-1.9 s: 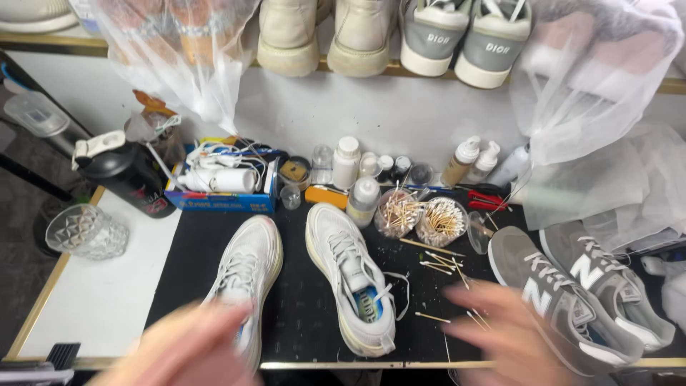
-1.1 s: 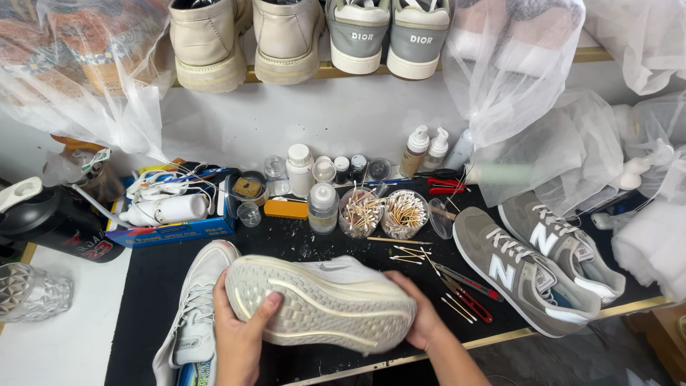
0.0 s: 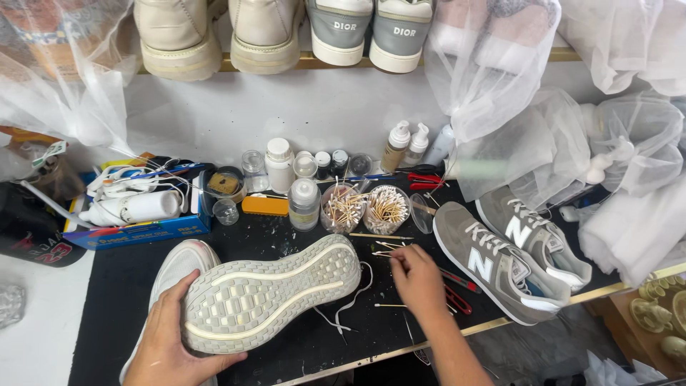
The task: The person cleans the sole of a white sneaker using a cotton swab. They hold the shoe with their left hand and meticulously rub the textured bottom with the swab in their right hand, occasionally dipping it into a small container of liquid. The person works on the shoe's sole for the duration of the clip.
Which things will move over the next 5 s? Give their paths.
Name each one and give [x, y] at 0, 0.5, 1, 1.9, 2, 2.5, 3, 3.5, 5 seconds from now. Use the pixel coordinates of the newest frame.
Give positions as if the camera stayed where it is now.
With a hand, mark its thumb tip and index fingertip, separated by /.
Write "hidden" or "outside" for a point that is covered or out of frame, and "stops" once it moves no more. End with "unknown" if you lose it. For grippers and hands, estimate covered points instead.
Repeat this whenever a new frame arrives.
white sneaker: [272, 294] [274, 292] [268, 294] [264, 298] [262, 299] [257, 303] [253, 315] [256, 314] [261, 315]
wooden cotton swab: [384, 253] [382, 272] [367, 222] [319, 188] [318, 190] [274, 274] [263, 262] [256, 278] [255, 284]
left hand: [241, 355]/[190, 270] [244, 356]/[197, 263] [243, 361]/[193, 264] [247, 367]/[197, 270] [245, 368]/[195, 270] [240, 373]/[198, 276] [227, 330]/[218, 291] [237, 322]/[221, 307] [243, 325]/[228, 304]
right hand: [390, 260]/[392, 255] [390, 273]/[389, 267] [372, 236]/[370, 224] [313, 192]/[311, 187] [313, 193]/[311, 188] [259, 282]/[262, 276] [261, 274]/[258, 261] [250, 288]/[244, 280] [246, 292]/[242, 285]

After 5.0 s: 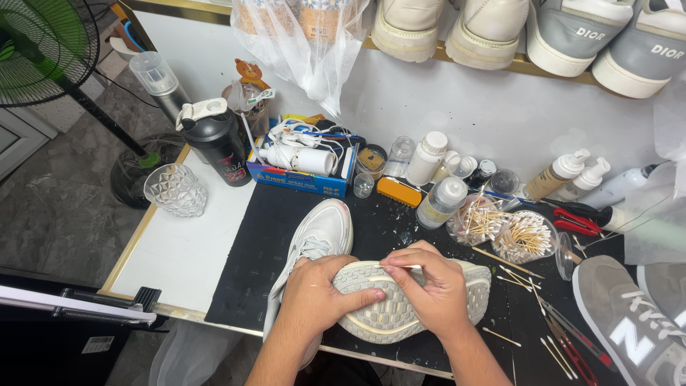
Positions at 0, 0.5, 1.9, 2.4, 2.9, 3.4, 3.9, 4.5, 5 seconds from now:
wooden cotton swab: [401, 266] [415, 260] [412, 269] [414, 267] [400, 273] [425, 276] [501, 202] [446, 218] [399, 271]
left hand: [384, 299]/[366, 273] [389, 298]/[355, 264] [387, 305]/[363, 276] [388, 304]/[362, 275] [388, 304]/[364, 274] [388, 306]/[366, 275] [390, 301]/[364, 274] [385, 300]/[362, 271] [384, 300]/[358, 268]
right hand: [389, 269]/[391, 262] [404, 267]/[406, 259] [401, 273]/[405, 267] [400, 272]/[404, 267] [390, 275]/[394, 267] [411, 276]/[419, 271] [495, 202]/[493, 200] [443, 221]/[440, 220] [387, 274]/[389, 270]

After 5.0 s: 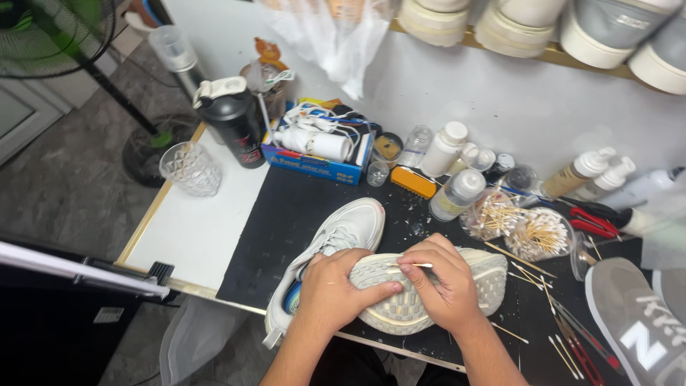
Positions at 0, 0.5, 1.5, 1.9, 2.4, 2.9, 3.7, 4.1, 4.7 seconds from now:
white sneaker: [424, 289] [425, 289] [427, 292] [422, 291] [416, 288] [435, 278] [467, 300] [451, 289] [421, 316]
white sneaker: [323, 264] [323, 264] [323, 264] [331, 260] [301, 269] [302, 278] stops
wooden cotton swab: [414, 265] [415, 260] [410, 265] [431, 250] [414, 237] [494, 245] [555, 262] [544, 275] [510, 297]
left hand: [397, 293]/[371, 260] [400, 293]/[371, 261] [400, 293]/[374, 260] [360, 331]/[358, 247] [345, 333]/[354, 245] [371, 311]/[387, 228] [412, 329]/[404, 249] [428, 297]/[390, 257] [474, 303]/[446, 234]
right hand: [402, 267]/[404, 263] [401, 263]/[402, 260] [401, 265]/[402, 263] [425, 250]/[424, 246] [413, 237]/[409, 235] [490, 245]/[486, 241] [549, 261]/[543, 257] [540, 276]/[534, 272] [516, 295]/[502, 298]

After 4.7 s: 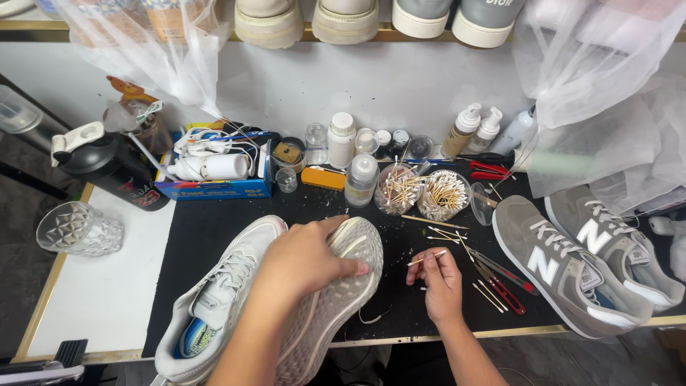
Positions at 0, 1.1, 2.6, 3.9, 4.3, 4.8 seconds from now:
white sneaker: [327, 300] [335, 304] [350, 284] stops
wooden cotton swab: [427, 258] [434, 265] [455, 253] [334, 259] [323, 266] [322, 264]
left hand: [367, 274]/[341, 218] [383, 275]/[371, 253] [316, 340]/[286, 265] [302, 318]/[285, 270] [298, 308]/[294, 267] [299, 307]/[295, 265]
right hand: [431, 256]/[421, 261] [435, 261]/[426, 267] [458, 250]/[451, 251] [332, 262]/[329, 256] [319, 273]/[327, 267] [313, 273]/[321, 267]

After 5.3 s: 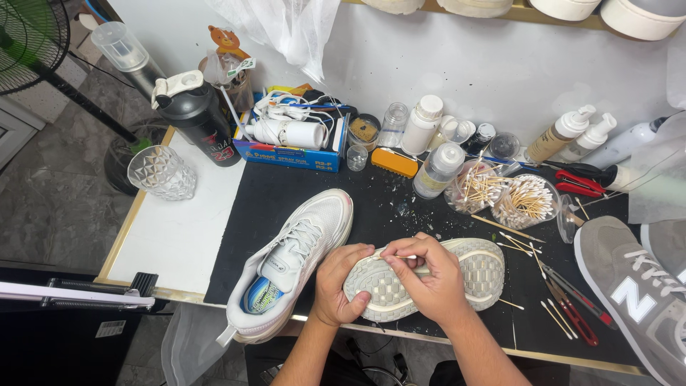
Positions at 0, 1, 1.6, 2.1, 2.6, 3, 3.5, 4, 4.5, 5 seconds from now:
white sneaker: [288, 265] [294, 251] [300, 247] stops
wooden cotton swab: [399, 257] [407, 272] [412, 271] [396, 289] [386, 293] [395, 291] [396, 287] [510, 211] [484, 191] [470, 214]
left hand: [371, 292]/[370, 250] [355, 304]/[357, 251] [347, 287]/[369, 236] [364, 313]/[381, 250] [366, 317]/[381, 252] [370, 316]/[394, 249] [370, 315]/[394, 253] [371, 308]/[398, 248] [373, 305]/[399, 244] [365, 304]/[395, 249]
right hand: [389, 260]/[401, 258] [403, 276]/[408, 271] [411, 272]/[416, 268] [384, 282]/[398, 287] [374, 286]/[386, 294] [384, 281]/[397, 292] [382, 284]/[395, 294] [507, 212]/[511, 206] [491, 195]/[487, 185] [504, 222]/[507, 215]

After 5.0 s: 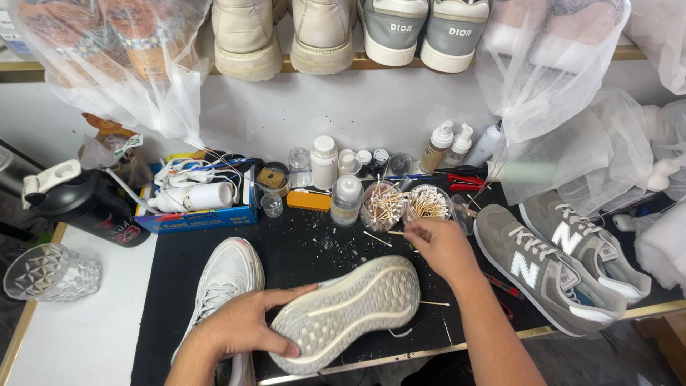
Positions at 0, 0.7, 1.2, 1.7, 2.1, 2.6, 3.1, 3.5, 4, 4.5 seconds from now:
wooden cotton swab: [377, 238] [403, 229] [385, 210] hidden hidden hidden hidden hidden hidden hidden
wooden cotton swab: hidden hidden hidden [425, 253] [420, 255] [368, 171] [360, 173] stops
left hand: [290, 359]/[315, 292] [285, 361]/[312, 294] [285, 357]/[310, 294] [291, 347]/[308, 289] [287, 347]/[309, 288] stops
right hand: [406, 238]/[407, 231] [405, 239]/[410, 232] [396, 212]/[397, 209] [426, 247]/[426, 242] [424, 261]/[429, 256] [363, 184]/[367, 170] [353, 192]/[352, 178] [348, 194]/[350, 178] stops

